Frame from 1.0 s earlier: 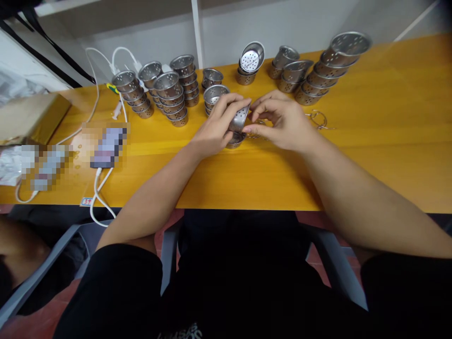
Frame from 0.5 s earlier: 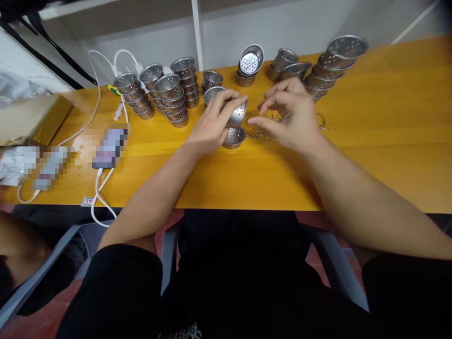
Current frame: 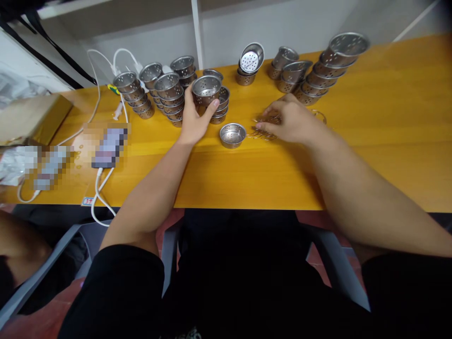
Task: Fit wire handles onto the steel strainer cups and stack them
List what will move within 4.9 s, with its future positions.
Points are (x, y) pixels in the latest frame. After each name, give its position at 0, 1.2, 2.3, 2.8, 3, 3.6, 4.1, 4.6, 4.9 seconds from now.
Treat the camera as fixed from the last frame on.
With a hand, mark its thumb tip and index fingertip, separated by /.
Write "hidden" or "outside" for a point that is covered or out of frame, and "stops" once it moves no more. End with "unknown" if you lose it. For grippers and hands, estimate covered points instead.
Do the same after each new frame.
perforated steel strainer cup: (206, 91) (226, 95) (223, 89) stops
perforated steel strainer cup: (232, 136) (232, 136) (232, 136) (234, 123) (238, 108) (235, 119) (234, 122) (233, 122) (226, 113)
left hand: (211, 106)/(195, 76) (222, 110)/(219, 85) (213, 107)/(202, 71) (218, 111)/(222, 85) (236, 133)/(230, 87) (242, 145)/(243, 102) (242, 142)/(245, 106) (242, 140)/(243, 109) (237, 136)/(232, 98)
right hand: (253, 126)/(259, 120) (234, 130)/(228, 93) (233, 134)/(226, 114) (235, 138)/(237, 134) (240, 130)/(238, 123) (241, 137)/(242, 128) (239, 139)/(244, 131) (240, 138)/(242, 131) (250, 115)/(258, 111)

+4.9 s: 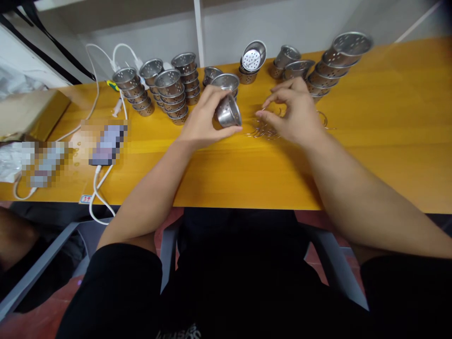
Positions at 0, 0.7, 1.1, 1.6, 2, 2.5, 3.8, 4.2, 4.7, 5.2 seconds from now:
perforated steel strainer cup: (225, 83) (225, 83) (226, 103) (226, 108) (226, 107) (222, 96) (193, 85) stops
perforated steel strainer cup: (227, 111) (204, 89) (209, 85) (223, 93) (225, 91) (222, 82) (191, 73) stops
stack of steel strainer cups: (227, 108) (227, 108) (223, 123) (225, 123) (226, 122) (223, 112) (195, 101) stops
small steel strainer cup: (213, 73) (213, 73) (213, 73) (213, 73) (213, 73) (213, 73) (213, 73) (213, 73) (220, 85) (225, 118)
small steel strainer cup: hidden hidden hidden hidden hidden hidden (213, 91) (213, 91) (220, 97) (222, 127)
left hand: (238, 135)/(233, 96) (191, 88)/(210, 81) (209, 97)/(205, 73) (227, 109)/(219, 79) (230, 103)/(222, 84) (221, 101)/(192, 59) (224, 125)/(222, 110) (223, 126)/(226, 115) (222, 125)/(222, 109) (236, 134)/(232, 106)
right hand: (251, 114)/(259, 110) (237, 134)/(231, 103) (234, 136)/(228, 106) (230, 133)/(231, 83) (234, 129)/(232, 84) (232, 138)/(232, 95) (233, 136)/(228, 122) (216, 109)/(222, 81) (220, 103)/(228, 96) (234, 133)/(235, 132)

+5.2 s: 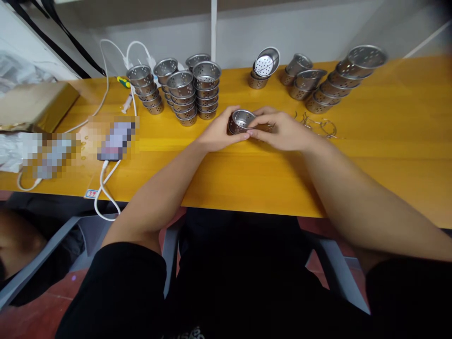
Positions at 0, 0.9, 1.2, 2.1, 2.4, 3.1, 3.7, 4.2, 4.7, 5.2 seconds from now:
small steel strainer cup: (242, 120) (245, 111) (246, 114) (237, 107) (234, 104) (232, 109) (240, 125) stops
small steel strainer cup: (234, 129) (248, 130) (248, 130) (248, 130) (248, 130) (262, 122) (254, 109) (249, 121) stops
left hand: (245, 136)/(242, 109) (243, 128)/(240, 99) (244, 129)/(244, 102) (233, 123)/(233, 102) (233, 109)/(227, 86) (231, 113)/(224, 96) (250, 136)/(244, 94) (253, 143)/(249, 107) (252, 144)/(252, 105) (249, 148)/(253, 108)
right hand: (246, 135)/(245, 135) (253, 128)/(243, 121) (248, 134)/(246, 130) (257, 130)/(253, 127) (263, 125)/(269, 124) (251, 134)/(253, 131) (250, 123)/(244, 116) (253, 133)/(252, 134) (255, 138)/(256, 130) (255, 140)/(257, 133)

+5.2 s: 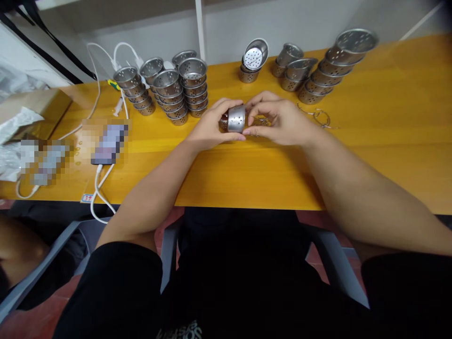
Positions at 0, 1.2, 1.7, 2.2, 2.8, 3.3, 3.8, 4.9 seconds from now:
small steel strainer cup: (224, 122) (229, 124) (229, 125) (229, 122) (228, 120) (235, 125) hidden hidden
small steel strainer cup: (236, 119) (229, 108) (229, 111) (229, 109) (229, 109) (235, 112) hidden hidden
perforated steel strainer cup: (300, 70) (300, 70) (300, 70) (300, 70) (298, 66) (256, 72) (233, 106) (235, 103)
left hand: (241, 144)/(243, 104) (235, 116)/(225, 87) (233, 125)/(224, 97) (233, 126)/(223, 98) (232, 121)/(221, 94) (237, 121)/(225, 85) (236, 127)/(236, 86) (237, 120)/(240, 82)
right hand: (243, 136)/(247, 129) (239, 127)/(234, 107) (239, 125)/(234, 112) (262, 102)/(264, 87) (283, 93)/(287, 70) (254, 93)/(250, 90) (227, 130)/(224, 109) (234, 118)/(233, 111)

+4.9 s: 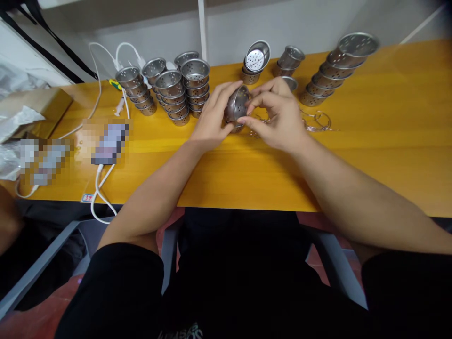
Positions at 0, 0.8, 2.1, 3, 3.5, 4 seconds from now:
small steel strainer cup: hidden (237, 126) (237, 125) (239, 111) stops
small steel strainer cup: hidden (240, 114) (237, 118) (240, 103) stops
perforated steel strainer cup: (238, 105) (228, 98) (237, 105) (240, 89) stops
perforated steel strainer cup: (289, 85) (289, 85) (289, 85) (275, 65) (237, 108) (237, 112)
left hand: (238, 121)/(242, 84) (230, 110)/(222, 82) (235, 119)/(229, 95) (232, 120)/(230, 100) (235, 123)/(233, 89) (238, 127)/(237, 95)
right hand: (236, 119)/(235, 112) (250, 118)/(258, 117) (246, 108)/(242, 96) (269, 93)/(268, 90) (232, 135)/(224, 119) (229, 139)/(227, 122)

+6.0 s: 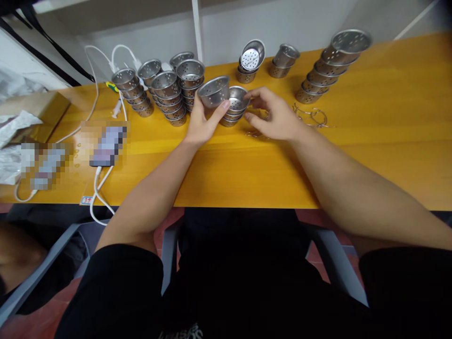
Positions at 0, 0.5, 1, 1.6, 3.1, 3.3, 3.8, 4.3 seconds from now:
small steel strainer cup: (230, 121) (228, 133) (227, 132) (232, 134) (217, 102) (217, 102) (217, 102) hidden
small steel strainer cup: (233, 113) (228, 127) (227, 126) (231, 127) (217, 95) (217, 95) (217, 95) hidden
perforated steel strainer cup: (237, 99) (227, 119) (226, 119) (228, 120) (217, 87) stops
perforated steel strainer cup: (214, 92) (227, 106) (227, 104) (232, 107) (218, 74) stops
shiny shallow strainer cup: (250, 59) (250, 59) (250, 59) (250, 59) (250, 59) (250, 59) (253, 60) (228, 97)
perforated steel strainer cup: (256, 48) (256, 48) (256, 48) (256, 48) (256, 48) (256, 48) (259, 52) (244, 65)
left hand: (222, 106)/(218, 86) (235, 117)/(226, 87) (234, 118)/(230, 93) (238, 126)/(235, 100) (227, 124)/(231, 117) (227, 126)/(232, 120) (227, 128)/(232, 122) (233, 116)/(227, 97)
right hand: (238, 120)/(235, 100) (230, 133)/(226, 96) (234, 122)/(226, 115) (228, 123)/(214, 108) (241, 108)/(245, 96) (249, 94)/(248, 85) (246, 85)/(242, 84) (244, 110)/(234, 99)

